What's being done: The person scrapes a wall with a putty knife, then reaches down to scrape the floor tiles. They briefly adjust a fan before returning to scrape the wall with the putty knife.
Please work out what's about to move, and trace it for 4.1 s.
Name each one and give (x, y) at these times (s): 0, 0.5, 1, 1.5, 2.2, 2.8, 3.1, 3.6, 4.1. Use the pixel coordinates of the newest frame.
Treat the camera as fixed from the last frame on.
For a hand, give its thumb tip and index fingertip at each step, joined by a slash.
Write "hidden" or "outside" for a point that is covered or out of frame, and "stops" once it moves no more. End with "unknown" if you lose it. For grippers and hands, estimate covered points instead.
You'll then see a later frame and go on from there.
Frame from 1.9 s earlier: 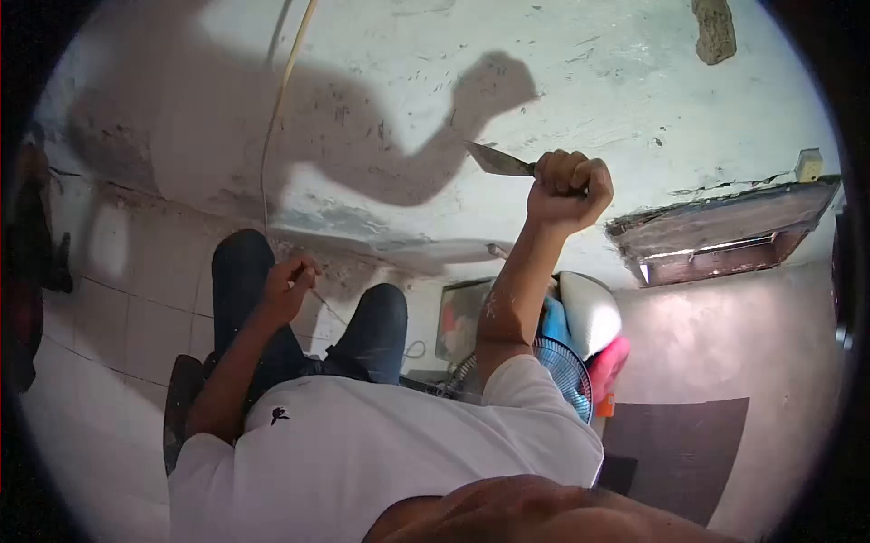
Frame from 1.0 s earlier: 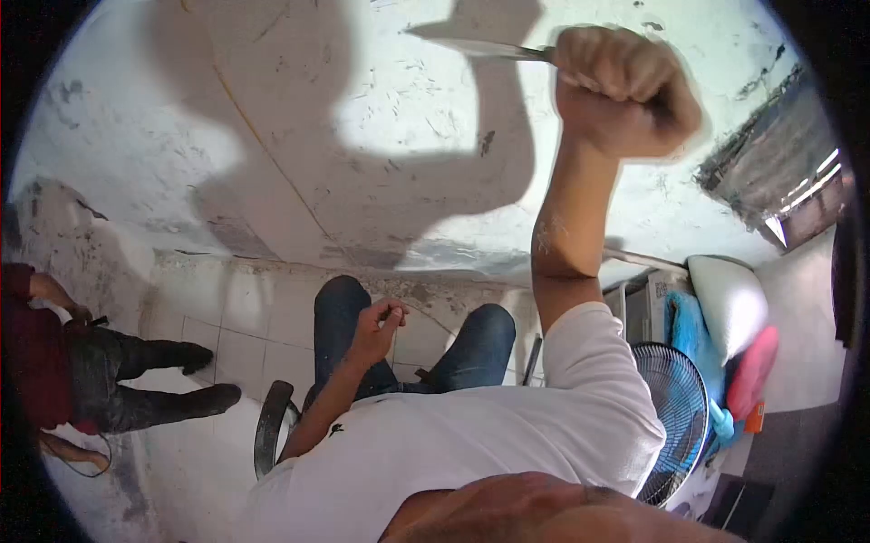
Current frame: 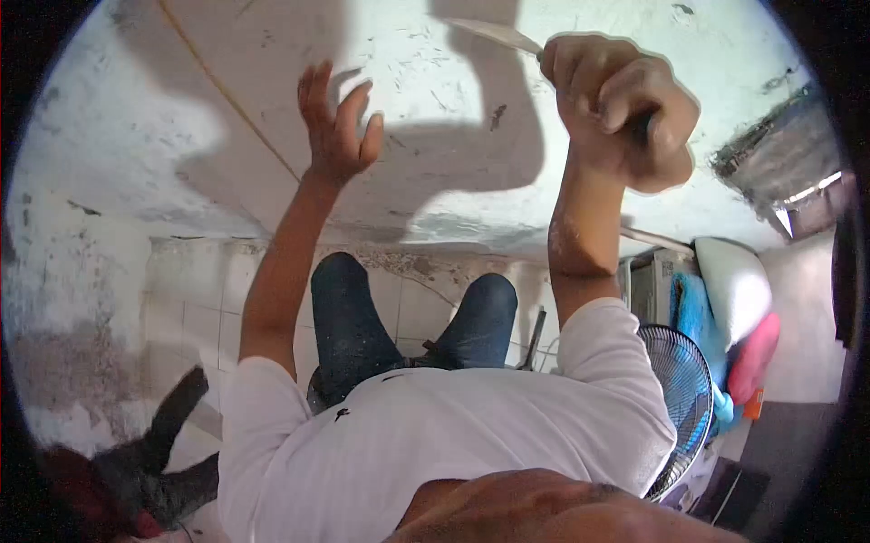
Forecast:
metal putty knife with black handle: (517, 41) (471, 253) (439, 299) (453, 286) (426, 241) (504, 131) (502, 131) (508, 121) (511, 119)
left hand: (379, 112)/(362, 79) (407, 125)/(383, 73) (216, 311)/(243, 248) (222, 318)/(233, 340) (265, 318)/(276, 331) (424, 247)/(425, 247) (484, 205)/(490, 198) (490, 192)/(501, 200) (500, 179)/(509, 201)
right hand: (679, 136)/(620, 116) (467, 243)/(460, 252) (501, 291)/(490, 291) (508, 327)/(502, 320) (433, 295)/(420, 269) (497, 167)/(504, 153) (495, 168)/(500, 159) (505, 107)/(512, 108) (503, 104)/(516, 106)

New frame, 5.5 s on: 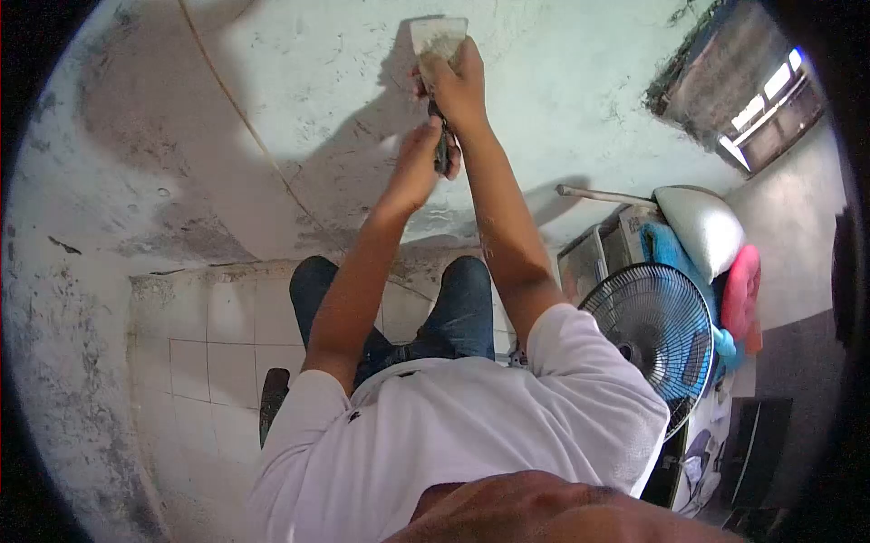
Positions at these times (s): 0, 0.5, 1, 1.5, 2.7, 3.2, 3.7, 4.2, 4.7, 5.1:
metal putty knife with black handle: (438, 68) (461, 82) (414, 53) (451, 74) (454, 69) (448, 65) (449, 63) (449, 47) (448, 56) (446, 48)
left hand: (435, 116)/(451, 138) (459, 130)/(470, 151) (411, 112)/(424, 136) (448, 122)/(459, 146) (451, 119)/(461, 146) (444, 120)/(454, 149) (444, 113)/(454, 140) (445, 100)/(451, 129) (450, 109)/(456, 134) (439, 107)/(452, 135)
right hand: (432, 53)/(436, 46) (451, 70)/(460, 69) (402, 46)/(419, 46) (439, 65)/(455, 66) (444, 66)/(456, 68) (434, 54)/(447, 56) (439, 49)/(449, 52) (437, 36)/(449, 38) (439, 50)/(451, 49) (431, 38)/(447, 39)

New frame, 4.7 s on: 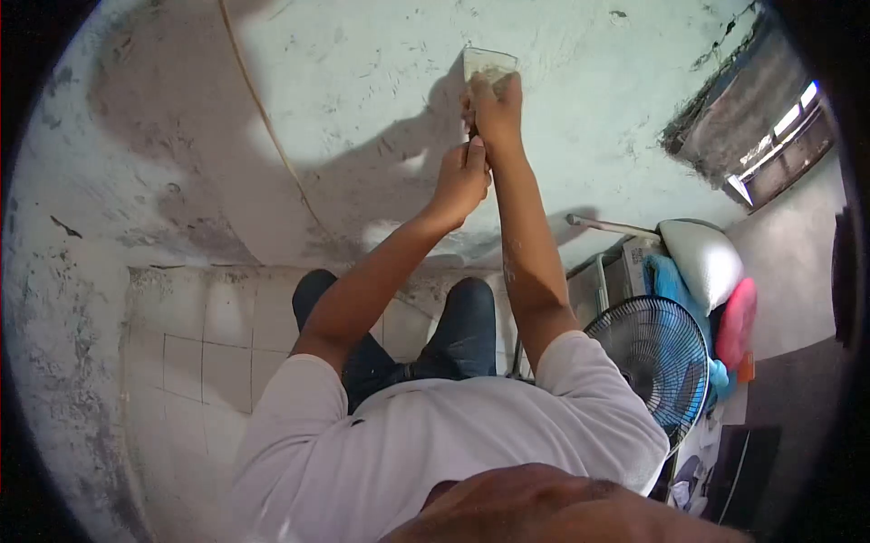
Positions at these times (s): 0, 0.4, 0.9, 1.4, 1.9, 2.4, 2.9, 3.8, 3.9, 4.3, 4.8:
metal putty knife with black handle: (487, 87) (486, 79) (489, 74) (491, 76) (478, 92) (479, 128) (478, 140) (474, 120) (480, 128) (496, 40) outside
left hand: (485, 141)/(487, 166) (472, 137)/(482, 166) (480, 133)/(480, 161) (478, 127)/(480, 156) (466, 149)/(470, 176) (462, 179)/(465, 204) (461, 189)/(465, 214) (475, 171)/(481, 196) (475, 184)/(479, 208) (487, 106)/(491, 136) (461, 52)/(475, 89)
right hand: (479, 79)/(489, 80) (474, 67)/(487, 70) (482, 68)/(491, 72) (481, 64)/(490, 70) (471, 89)/(481, 91) (472, 122)/(478, 122) (469, 129)/(473, 129) (464, 119)/(466, 118) (472, 119)/(480, 123) (488, 35)/(493, 41) outside

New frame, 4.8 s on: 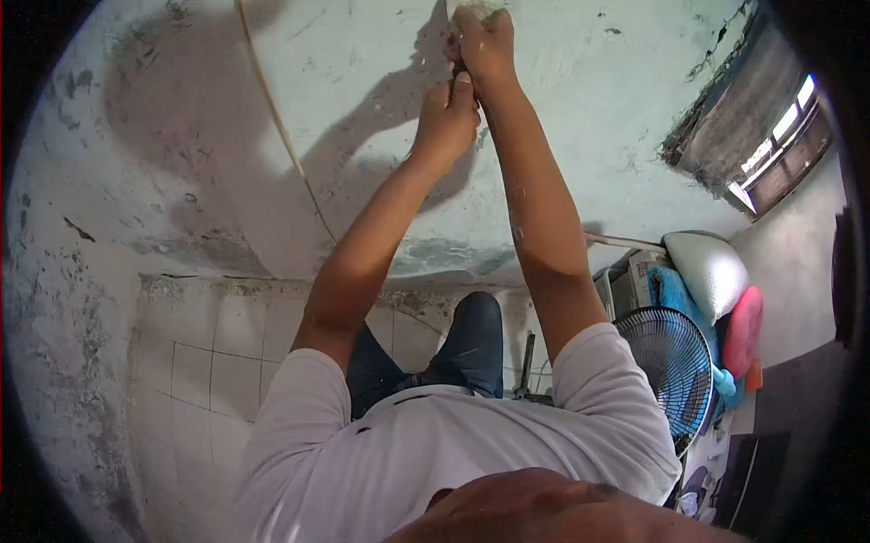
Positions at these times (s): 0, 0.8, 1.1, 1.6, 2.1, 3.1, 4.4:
metal putty knife with black handle: (473, 19) (444, 87) (458, 86) (447, 46) (386, 142) (263, 380) (434, 278)
left hand: (464, 74)/(477, 108) (446, 134)/(457, 159) (462, 129)/(475, 156) (449, 93)/(459, 117) (378, 178)/(388, 199) (267, 390)/(258, 390) (405, 305)/(396, 304)
right hand: (459, 13)/(465, 22) (434, 77)/(443, 81) (447, 70)/(455, 75) (435, 27)/(440, 31) (380, 120)/(379, 117) (269, 388)/(269, 382) (455, 295)/(452, 292)

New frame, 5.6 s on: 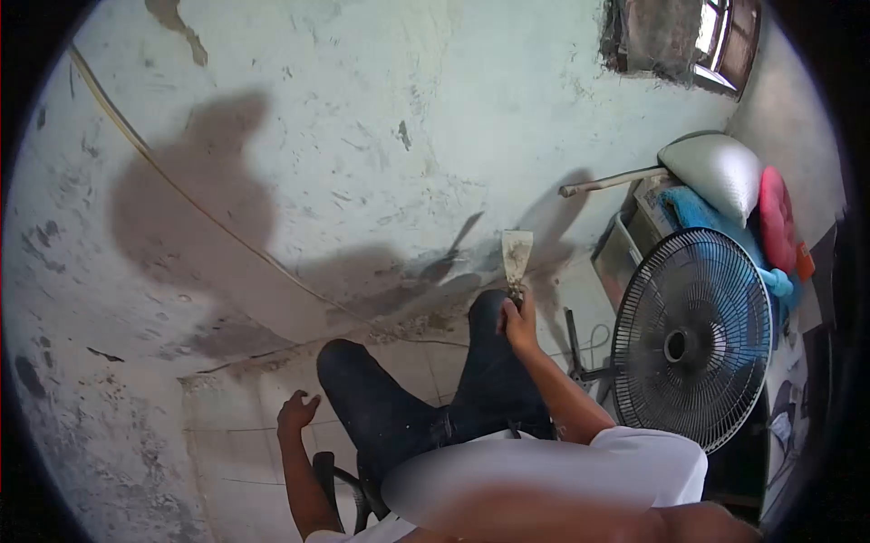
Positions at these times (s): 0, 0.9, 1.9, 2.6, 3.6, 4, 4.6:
metal putty knife with black handle: (515, 269) (415, 195) (362, 308) (357, 337) (317, 346) (309, 350) (329, 322)
left hand: (326, 404)/(312, 398) (319, 392)/(307, 383) (325, 393)/(318, 385) (333, 459)/(321, 464) (320, 495)/(321, 503) (337, 505)/(333, 508) (322, 501)/(322, 498)
right hand: (508, 301)/(509, 297) (420, 232)/(421, 204) (383, 331)/(374, 313) (363, 337)/(359, 328) (329, 349)/(324, 342) (328, 352)/(317, 344) (344, 331)/(338, 320)

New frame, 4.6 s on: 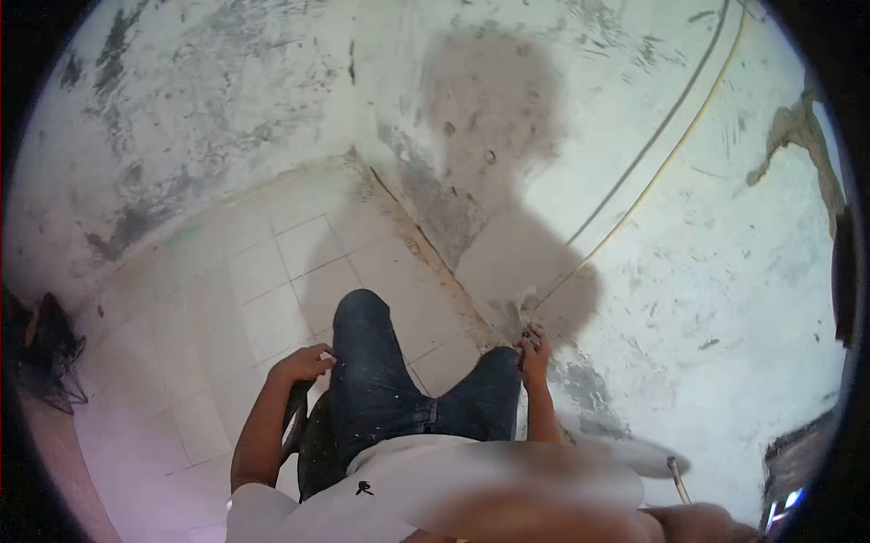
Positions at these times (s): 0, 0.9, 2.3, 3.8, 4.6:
metal putty knife with black handle: (527, 320) (535, 312) (528, 336) hidden (537, 296)
left hand: (338, 363)/(334, 357) (347, 365)/(337, 358) (332, 372)/(314, 358) unknown
right hand: (526, 338)/(530, 327) (538, 333)/(539, 324) (529, 359)/(533, 345) unknown

